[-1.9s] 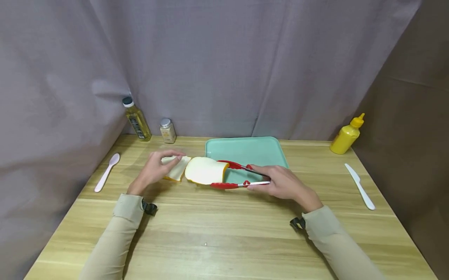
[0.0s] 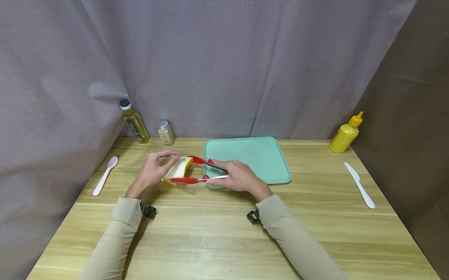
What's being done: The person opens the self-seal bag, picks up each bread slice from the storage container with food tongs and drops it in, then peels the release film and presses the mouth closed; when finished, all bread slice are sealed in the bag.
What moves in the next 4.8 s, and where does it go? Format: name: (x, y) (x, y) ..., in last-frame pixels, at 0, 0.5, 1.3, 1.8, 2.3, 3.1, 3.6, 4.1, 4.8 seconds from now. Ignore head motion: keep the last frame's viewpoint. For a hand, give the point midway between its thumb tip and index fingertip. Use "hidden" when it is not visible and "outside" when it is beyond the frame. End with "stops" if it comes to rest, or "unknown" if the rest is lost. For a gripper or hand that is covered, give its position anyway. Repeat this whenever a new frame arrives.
red and steel food tongs: (203, 170) (196, 170) (192, 167) (192, 167) (192, 167) (196, 172) (221, 170) (261, 157) (313, 159)
white bread slice with orange crust: (173, 166) (169, 164) (166, 162) (166, 161) (167, 162) (167, 163) (166, 164) (164, 164) (157, 167)
white bread slice with orange crust: (171, 177) (177, 171) (178, 168) (178, 169) (178, 168) (177, 169) (176, 169) (175, 169) (169, 168)
left hand: (188, 157) (190, 156) (190, 155) (191, 156) (191, 156) (188, 155) (186, 152) (180, 148) (181, 151)
right hand: (217, 171) (208, 172) (204, 168) (205, 169) (205, 169) (209, 173) (234, 173) (273, 163) (324, 161)

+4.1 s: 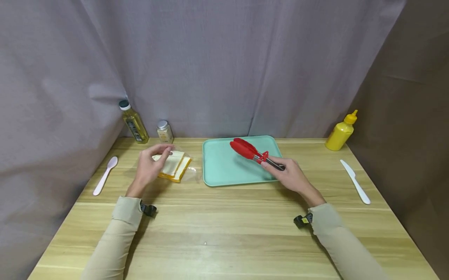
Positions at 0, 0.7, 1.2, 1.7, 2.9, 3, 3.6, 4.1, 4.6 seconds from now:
red and steel food tongs: (259, 156) (310, 157) (313, 163) (315, 167) stops
white bread slice with orange crust: (164, 163) (157, 166) (155, 166) stops
white bread slice with orange crust: (175, 168) (169, 167) (168, 168) (165, 167) (167, 173) stops
clear self-seal plastic bag: (171, 166) (166, 166) stops
left hand: (180, 147) (180, 150) (185, 157) (184, 163) (199, 146) (199, 149) (199, 152) stops
right hand: (271, 161) (320, 158) (321, 170) (323, 173) (233, 149) (227, 149) (206, 153) (201, 150) (200, 154)

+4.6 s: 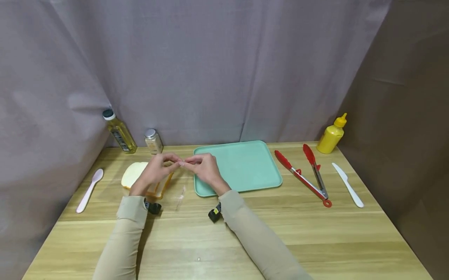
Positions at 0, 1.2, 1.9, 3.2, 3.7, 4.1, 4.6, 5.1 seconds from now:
right hand: (191, 162) (196, 162) (198, 163) (197, 160) stops

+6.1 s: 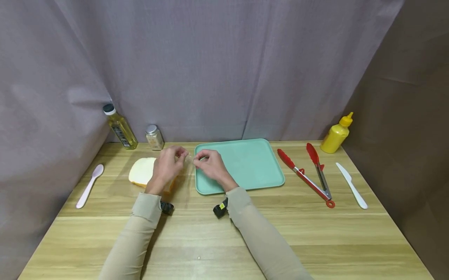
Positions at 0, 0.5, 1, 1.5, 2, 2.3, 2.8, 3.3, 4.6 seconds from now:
right hand: (202, 161) (204, 152) (200, 157) (198, 158) (198, 154) (198, 157) (200, 158) (202, 157) (195, 155)

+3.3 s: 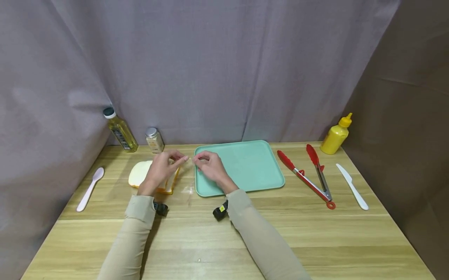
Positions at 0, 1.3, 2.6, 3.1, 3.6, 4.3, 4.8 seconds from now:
thin clear release film strip: hidden (185, 165) (204, 193) (215, 199) (226, 208) (238, 205) (244, 204)
right hand: (202, 159) (194, 157) (225, 192) (247, 200) (266, 203) (271, 181) (207, 207)

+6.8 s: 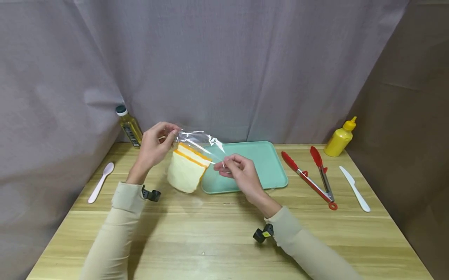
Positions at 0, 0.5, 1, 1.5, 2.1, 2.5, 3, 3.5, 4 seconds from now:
white bread slice with orange crust: (187, 172) (217, 163) (237, 165) (236, 167) (237, 171) (236, 169) (234, 173) (236, 172) (234, 165)
white bread slice with orange crust: (192, 161) (221, 150) (240, 152) (238, 154) (239, 157) (238, 157) (236, 159) (238, 159) (236, 154)
clear self-seal plastic bag: (192, 164) (221, 154) (239, 154) (238, 156) (239, 159) (238, 159) (236, 161) (238, 161) (236, 157)
left hand: (186, 131) (204, 121) (214, 124) (213, 123) (211, 127) (207, 132) (209, 130) (214, 135) (213, 129)
right hand: (230, 162) (264, 136) (283, 125) (284, 127) (287, 128) (286, 132) (288, 131) (282, 135) (278, 131)

